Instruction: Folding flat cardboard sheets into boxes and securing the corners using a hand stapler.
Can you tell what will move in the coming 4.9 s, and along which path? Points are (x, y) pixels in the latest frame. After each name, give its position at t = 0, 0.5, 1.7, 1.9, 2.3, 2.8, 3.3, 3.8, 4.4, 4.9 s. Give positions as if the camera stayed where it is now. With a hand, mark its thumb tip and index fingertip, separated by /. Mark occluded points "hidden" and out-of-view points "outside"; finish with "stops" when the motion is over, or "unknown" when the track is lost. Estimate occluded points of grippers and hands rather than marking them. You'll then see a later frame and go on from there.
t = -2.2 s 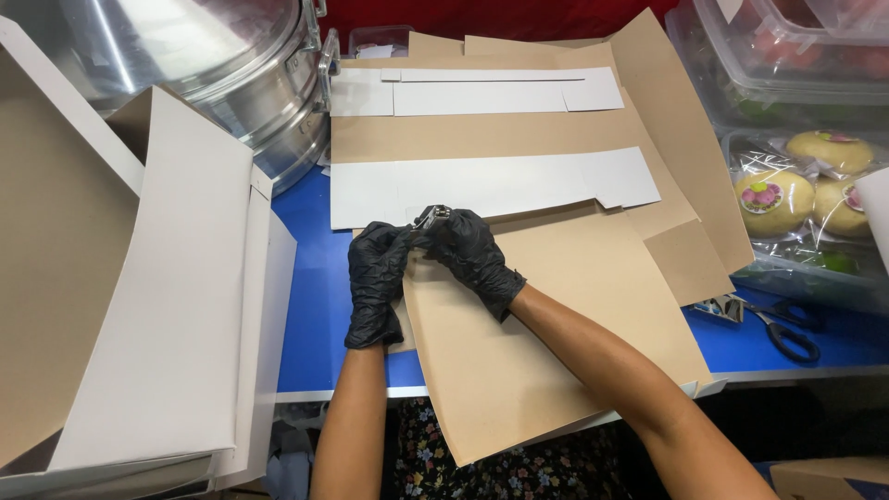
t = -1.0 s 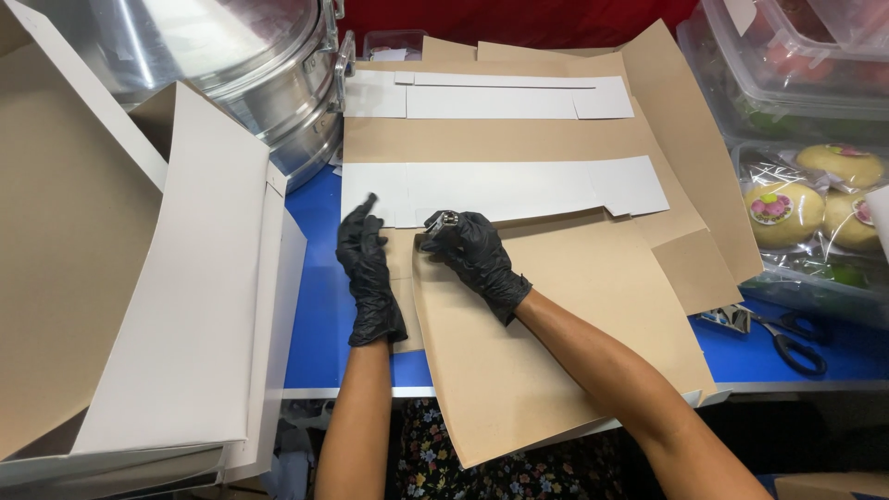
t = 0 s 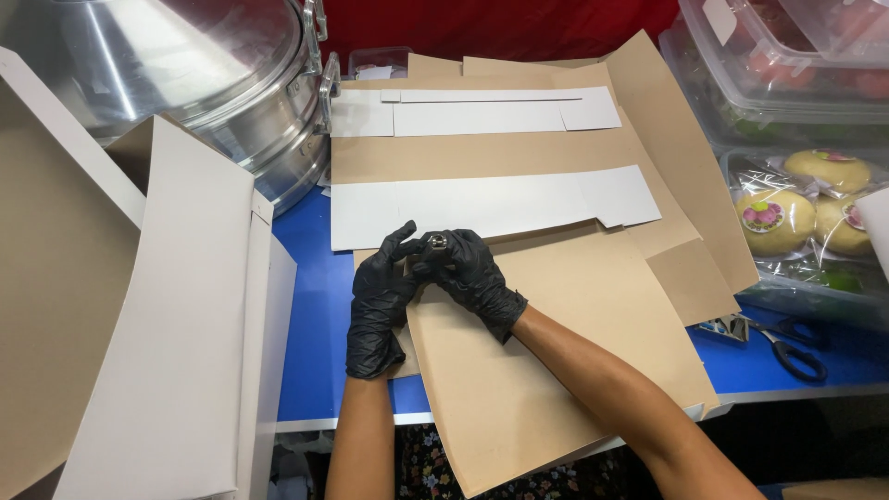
small metal hand stapler: (436, 246) (431, 243) (543, 229) (488, 220) (471, 263) (525, 268) (544, 280) (540, 280) (540, 280) (522, 263)
brown cardboard box sheet with side flaps: (556, 357) (556, 360) (518, 384) (545, 368) (519, 397) (510, 401) (510, 406) (507, 391) stops
left hand: (429, 266)/(418, 236) (422, 261)/(410, 255) (451, 263)/(430, 242) (418, 278)/(396, 262) (429, 272)/(427, 252) (426, 273)/(421, 263) (419, 278)/(420, 262) (417, 270)/(378, 253) (396, 264)/(382, 258) (401, 260)/(396, 241)
right hand: (422, 267)/(430, 243) (424, 264)/(429, 239) (535, 262)/(536, 231) (499, 240)/(490, 211) (471, 271)/(476, 251) (519, 270)/(530, 256) (545, 276)/(546, 260) (542, 272)/(548, 262) (541, 281)/(544, 267) (531, 271)/(533, 252)

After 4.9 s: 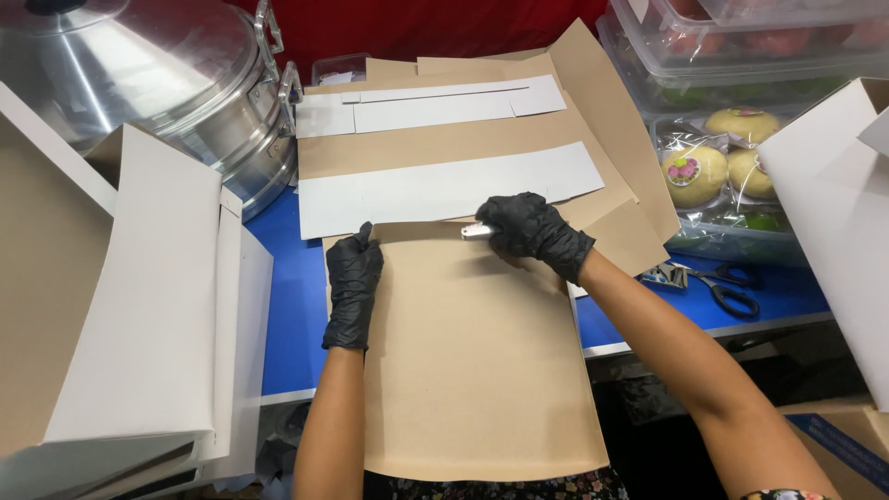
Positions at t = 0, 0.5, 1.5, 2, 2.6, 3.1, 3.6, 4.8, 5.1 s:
small metal hand stapler: (481, 232) (409, 233) (477, 215) (479, 223) (537, 194) (510, 193) (484, 215) (475, 212) (476, 210)
brown cardboard box sheet with side flaps: (475, 353) (481, 361) (421, 369) stops
left hand: (373, 242)/(368, 225) (397, 241)/(393, 225) (465, 227)/(464, 186) (460, 233)/(458, 228) (464, 234)/(458, 239) (464, 231)/(457, 234) (467, 231)/(457, 237) (477, 254)/(454, 197) (483, 237)/(461, 183)
right hand: (490, 239)/(489, 221) (405, 236)/(412, 226) (475, 228)/(472, 202) (477, 233)/(475, 209) (520, 186)/(518, 176) (501, 194)/(494, 187) (471, 231)/(465, 212) (465, 229)/(467, 224) (468, 232)/(468, 213)

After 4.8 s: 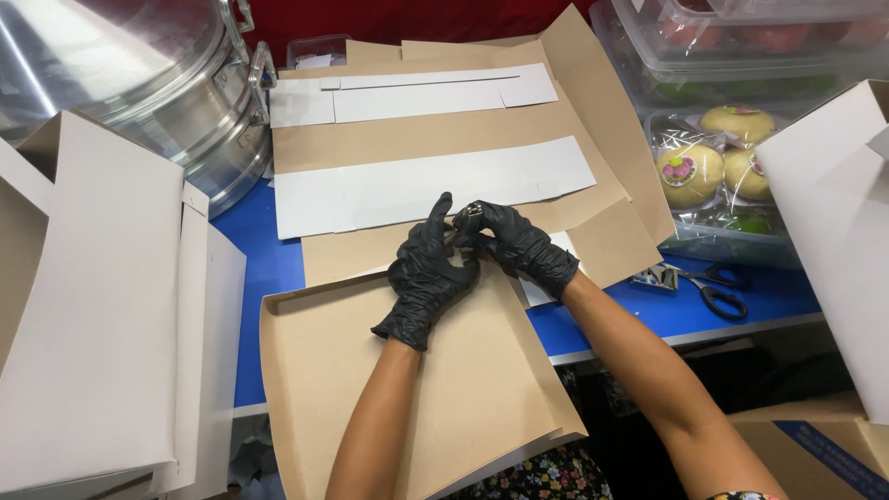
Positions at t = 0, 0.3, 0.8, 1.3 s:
left hand: (470, 262)/(445, 201) (476, 243)/(452, 186) (476, 240)/(456, 194) (470, 250)/(466, 205)
right hand: (458, 237)/(460, 233) (461, 240)/(461, 219) (461, 236)/(460, 214) (464, 239)/(470, 230)

